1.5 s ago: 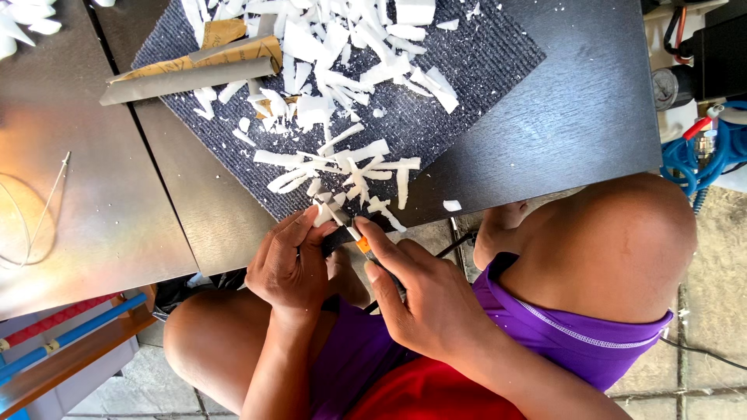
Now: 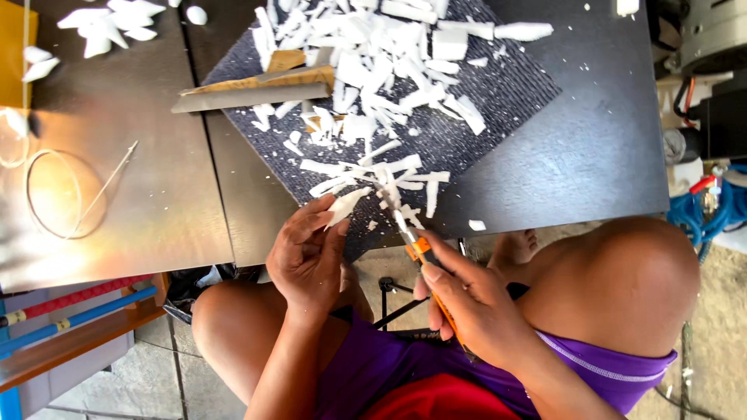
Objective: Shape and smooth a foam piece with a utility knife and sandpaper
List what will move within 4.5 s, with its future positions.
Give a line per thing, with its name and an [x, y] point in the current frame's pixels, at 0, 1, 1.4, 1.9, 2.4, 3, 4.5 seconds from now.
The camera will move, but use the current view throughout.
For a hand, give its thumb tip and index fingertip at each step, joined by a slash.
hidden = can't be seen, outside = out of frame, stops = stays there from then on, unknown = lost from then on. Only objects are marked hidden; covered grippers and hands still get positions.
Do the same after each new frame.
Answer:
orange and black utility knife: [423, 253] [387, 164] [400, 144] [397, 148] [398, 153] [401, 226] [379, 264]
small tapered white foam piece: [344, 207] [342, 205] [349, 193] [351, 204] [350, 196] [333, 209] [338, 222]
left hand: [343, 223]/[328, 220] [346, 224]/[324, 209] [308, 222]/[307, 225] [342, 233]/[331, 196] [356, 217]/[342, 189] [340, 224]/[326, 199] [343, 228]/[332, 217]
right hand: [429, 271]/[418, 228] [355, 207]/[355, 161] [369, 188]/[368, 139] [367, 191]/[370, 146] [367, 200]/[369, 151] [400, 240]/[394, 180] [386, 281]/[375, 237]

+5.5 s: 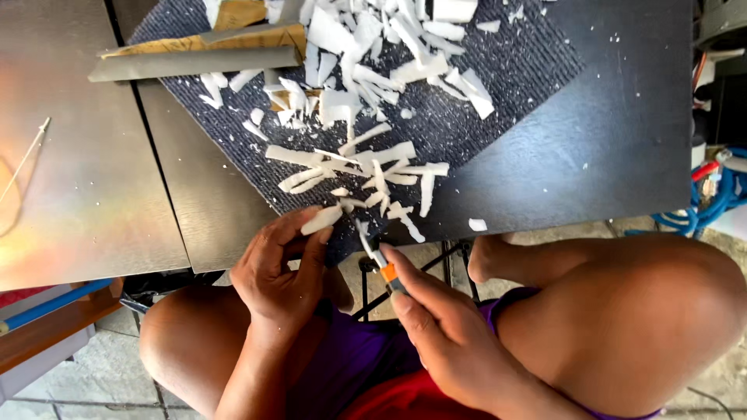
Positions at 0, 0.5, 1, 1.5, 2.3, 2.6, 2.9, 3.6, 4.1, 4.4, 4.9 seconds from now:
orange and black utility knife: [391, 278] [392, 284] [405, 300] [384, 293] [374, 294] [374, 292] [370, 285] [370, 275] [385, 279] [388, 286] [371, 291]
right hand: [400, 299]/[385, 248] [400, 308]/[384, 254] [421, 305]/[397, 252] [390, 317]/[380, 260] [381, 316]/[369, 263] [383, 315]/[369, 260] [381, 304]/[366, 251] [378, 297]/[365, 243] [394, 303]/[378, 248] [396, 308]/[380, 255] [380, 312]/[368, 258]

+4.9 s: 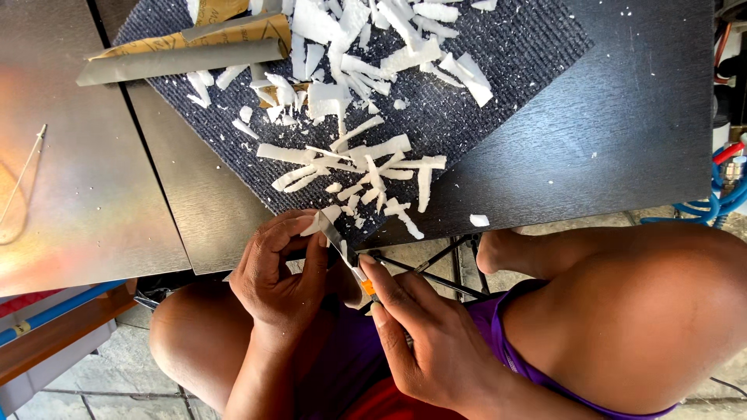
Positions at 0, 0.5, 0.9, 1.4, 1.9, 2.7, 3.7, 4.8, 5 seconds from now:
orange and black utility knife: [370, 292] [364, 273] [377, 279] [387, 276] [387, 290] [368, 275] [395, 277] [377, 285] [368, 274]
left hand: [317, 227]/[309, 222] [322, 228]/[311, 226] [320, 230]/[312, 224] [324, 230]/[313, 221] [323, 225]/[303, 215] [325, 229]/[307, 229] [332, 233]/[309, 222] [320, 227]/[309, 225] [323, 229]/[308, 229]
right hand: [380, 313]/[366, 258] [373, 293]/[359, 238] [387, 303]/[369, 244] [394, 296]/[376, 246] [398, 313]/[379, 254] [376, 296]/[361, 238] [405, 299]/[383, 248] [386, 307]/[368, 250] [375, 296]/[361, 239]

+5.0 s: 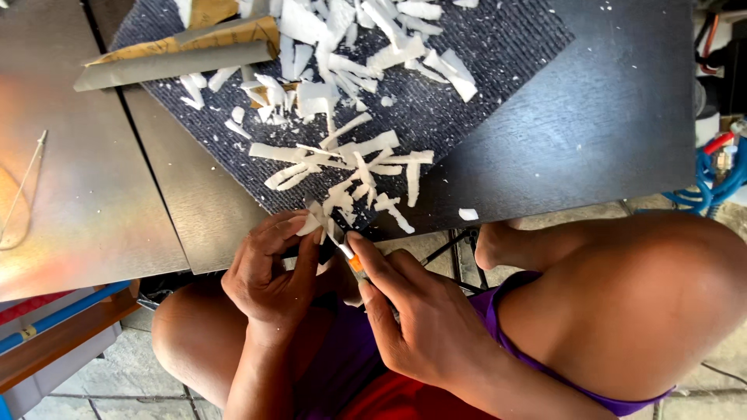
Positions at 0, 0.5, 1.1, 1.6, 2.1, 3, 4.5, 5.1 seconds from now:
orange and black utility knife: [358, 270] [375, 271] [371, 291] [368, 289] [359, 276] [375, 277] [359, 274] [369, 271]
right hand: [365, 291]/[351, 235] [382, 292]/[368, 238] [379, 313]/[360, 257] [375, 312]/[362, 257] [368, 298]/[352, 241] [382, 298]/[369, 244] [367, 296]/[353, 239] [377, 292]/[362, 236]

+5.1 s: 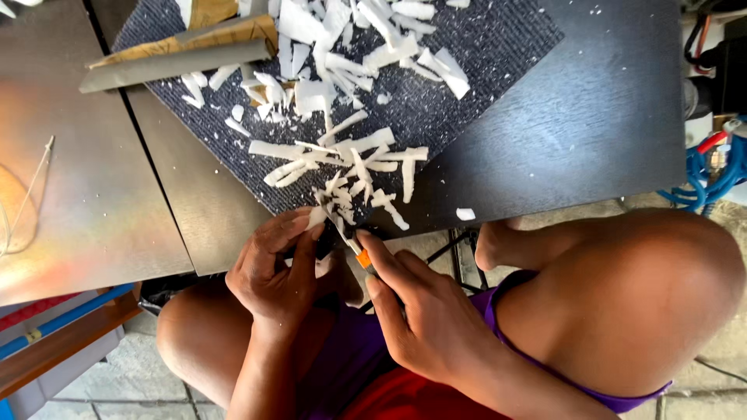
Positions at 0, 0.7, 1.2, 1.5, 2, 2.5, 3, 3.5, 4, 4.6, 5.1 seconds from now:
orange and black utility knife: [366, 265] [386, 273] [370, 288] [367, 280] [354, 265] [364, 263] [374, 264] [357, 273] [354, 264] [371, 260] [366, 268]
right hand: [374, 285]/[360, 230] [395, 293]/[376, 244] [378, 311]/[364, 256] [374, 302]/[361, 247] [360, 285]/[350, 229] [370, 285]/[359, 230] [384, 286]/[363, 234] [365, 294]/[351, 238] [359, 288]/[349, 230] [376, 283]/[368, 229] [372, 290]/[360, 237]

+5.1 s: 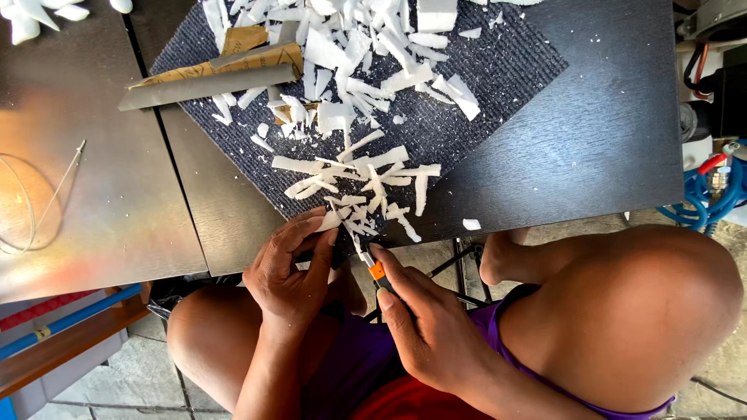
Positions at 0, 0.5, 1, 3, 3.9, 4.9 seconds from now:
orange and black utility knife: [379, 275] [396, 255] [365, 188] [379, 115] stops
small tapered white foam piece: [329, 220] [299, 211] [282, 228] [293, 126] [316, 156] [319, 166]
left hand: [331, 229]/[318, 224] [285, 237]/[285, 230] [267, 251]/[264, 259] [299, 148]/[288, 109] [286, 166]/[280, 145] [297, 187]/[281, 153]
right hand: [384, 297]/[373, 246] [399, 286]/[391, 225] [366, 229]/[352, 158] [359, 336]/[362, 329] [347, 146]/[338, 136] [349, 152]/[341, 147]

